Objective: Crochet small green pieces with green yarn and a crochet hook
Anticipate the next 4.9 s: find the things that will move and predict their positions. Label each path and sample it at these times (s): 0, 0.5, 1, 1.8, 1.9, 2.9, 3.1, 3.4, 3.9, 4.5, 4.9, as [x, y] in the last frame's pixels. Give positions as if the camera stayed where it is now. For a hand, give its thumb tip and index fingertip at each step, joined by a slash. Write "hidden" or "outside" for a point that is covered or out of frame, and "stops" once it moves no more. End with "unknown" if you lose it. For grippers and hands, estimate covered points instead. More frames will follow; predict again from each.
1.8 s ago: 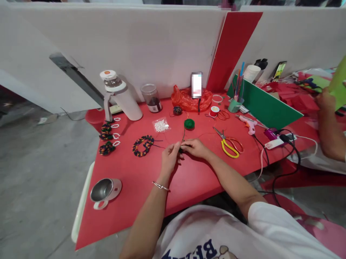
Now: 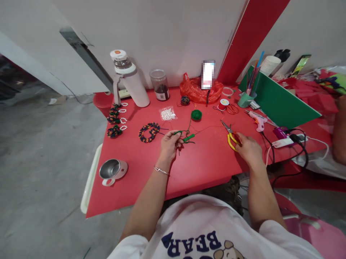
scissors with yellow and red handles: [231, 135] [234, 137] [196, 158] [195, 149] [195, 149] [195, 150] [195, 148] [195, 148] [195, 148] [229, 136] [231, 135]
small green crocheted piece: [178, 133] [177, 134] [177, 134] [183, 135] [183, 135] [183, 134] [184, 134] [185, 135] [185, 136] [181, 131] [182, 133]
right hand: [237, 144]/[236, 134] [234, 143]/[240, 133] [195, 157]/[187, 159] [192, 143]/[184, 148] [192, 144]/[184, 148] [193, 146]/[185, 150] [193, 144]/[185, 149] [194, 144]/[185, 151] [193, 143]/[184, 149] [229, 140]/[234, 132] [182, 129]/[181, 131]

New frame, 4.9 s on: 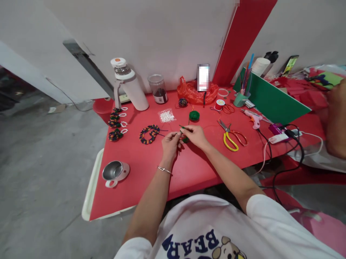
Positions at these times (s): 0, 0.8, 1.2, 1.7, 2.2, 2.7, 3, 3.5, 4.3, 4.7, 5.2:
small green crocheted piece: [181, 132] [181, 130] [178, 132] [176, 136] [177, 132] [174, 132] [175, 133] [164, 129] [164, 127] [166, 130] [163, 132]
left hand: [181, 132]/[180, 134] [180, 129]/[181, 134] [177, 127]/[175, 131] [174, 127]/[172, 136] [176, 129]/[175, 132] [170, 125]/[174, 133] [173, 129]/[175, 132] [163, 132]/[158, 129] [161, 131]/[160, 131] [163, 130]/[162, 129] [161, 130]/[160, 128]
right hand: [180, 129]/[180, 131] [181, 126]/[182, 130] [176, 135]/[177, 130] [173, 138]/[179, 142] [174, 135]/[179, 139] [175, 134]/[178, 139] [176, 132]/[179, 137] [178, 129]/[179, 135] [167, 126]/[164, 126] [166, 133]/[166, 132] [164, 136]/[161, 135]

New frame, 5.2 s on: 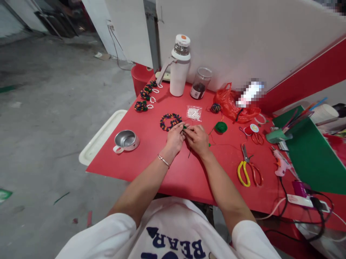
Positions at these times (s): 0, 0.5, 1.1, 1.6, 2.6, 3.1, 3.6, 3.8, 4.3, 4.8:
ball of green yarn: [221, 127] [221, 127] [219, 127] [220, 124] [234, 126] [234, 127] [228, 127] stops
small green crocheted piece: [184, 128] [178, 136] [175, 135] stops
left hand: [184, 125]/[184, 123] [170, 118]/[175, 116] [206, 147]/[210, 148] [199, 135]/[197, 124] [197, 136]/[196, 131] [191, 135]/[192, 130] [200, 140]/[200, 135] [199, 137]/[196, 133] [201, 138]/[195, 137] [195, 136]/[194, 135]
right hand: [185, 133]/[182, 130] [180, 136]/[179, 134] [224, 124]/[231, 120] [212, 126]/[220, 115] [233, 124]/[239, 122] [232, 124]/[238, 121] [199, 139]/[196, 135] [212, 134]/[208, 133] [195, 141]/[192, 140] [216, 131]/[214, 133]

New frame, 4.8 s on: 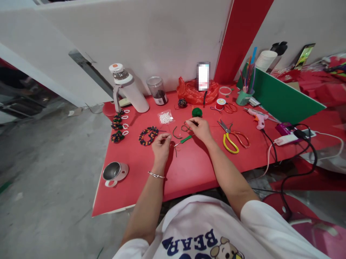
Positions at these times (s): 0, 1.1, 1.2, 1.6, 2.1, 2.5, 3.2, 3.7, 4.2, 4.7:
left hand: [170, 136]/[169, 136] [171, 138]/[174, 140] [172, 138]/[174, 141] [172, 138]/[174, 144] [173, 137]/[174, 140] [174, 136]/[175, 143] [176, 137]/[175, 138] [177, 137]/[176, 134] [171, 135]/[169, 135] [168, 135]/[167, 133]
right hand: [186, 122]/[185, 124] [176, 139]/[168, 135] [175, 140]/[168, 135] [176, 140]/[173, 139] [177, 137]/[171, 138] [174, 134]/[172, 137] [179, 126]/[179, 129] [175, 132]/[175, 136] [174, 137]/[168, 134] [173, 141]/[168, 138]

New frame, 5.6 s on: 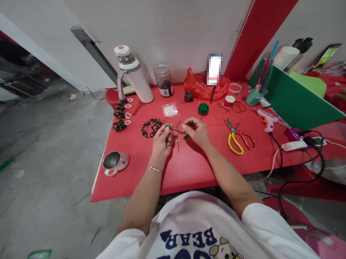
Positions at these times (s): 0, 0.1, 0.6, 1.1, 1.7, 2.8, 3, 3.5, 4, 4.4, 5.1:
green-handled crochet hook: [185, 137] [185, 137] [185, 137] [185, 137] [185, 137] [185, 137] [185, 137] [185, 137] [185, 137] [188, 135] [190, 132]
right hand: [182, 125]/[183, 126] [174, 132]/[179, 131] [184, 122]/[185, 119] [175, 137]/[170, 127] [179, 134]/[176, 134] [180, 128]/[178, 130] [179, 130]/[178, 132] [183, 126]/[180, 129] [185, 123]/[182, 125] [195, 128]/[196, 129] [194, 132]/[196, 131]

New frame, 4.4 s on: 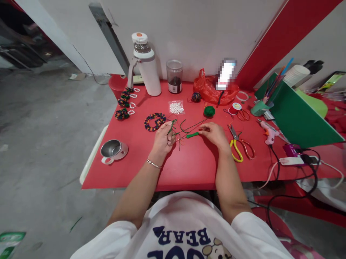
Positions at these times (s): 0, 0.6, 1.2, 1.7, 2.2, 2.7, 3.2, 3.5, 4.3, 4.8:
green-handled crochet hook: [191, 135] [195, 132] [194, 124] [208, 110] [212, 114] [210, 118] [209, 120] [199, 126] [203, 125] [196, 128]
left hand: [174, 119]/[172, 125] [177, 121]/[174, 125] [177, 121]/[175, 124] [178, 122]/[176, 125] [184, 126]/[182, 128] [185, 126]/[183, 128] [184, 126]/[183, 128] [186, 127]/[185, 128] [184, 128]/[180, 134] [181, 128]/[178, 131]
right hand: [199, 129]/[200, 130] [200, 133]/[201, 132] [201, 127]/[201, 127] [210, 117]/[207, 115] [201, 117]/[203, 119] [199, 119]/[199, 119] [198, 120]/[197, 120] [190, 125]/[188, 124] [191, 123]/[190, 122] [190, 126]/[186, 126]

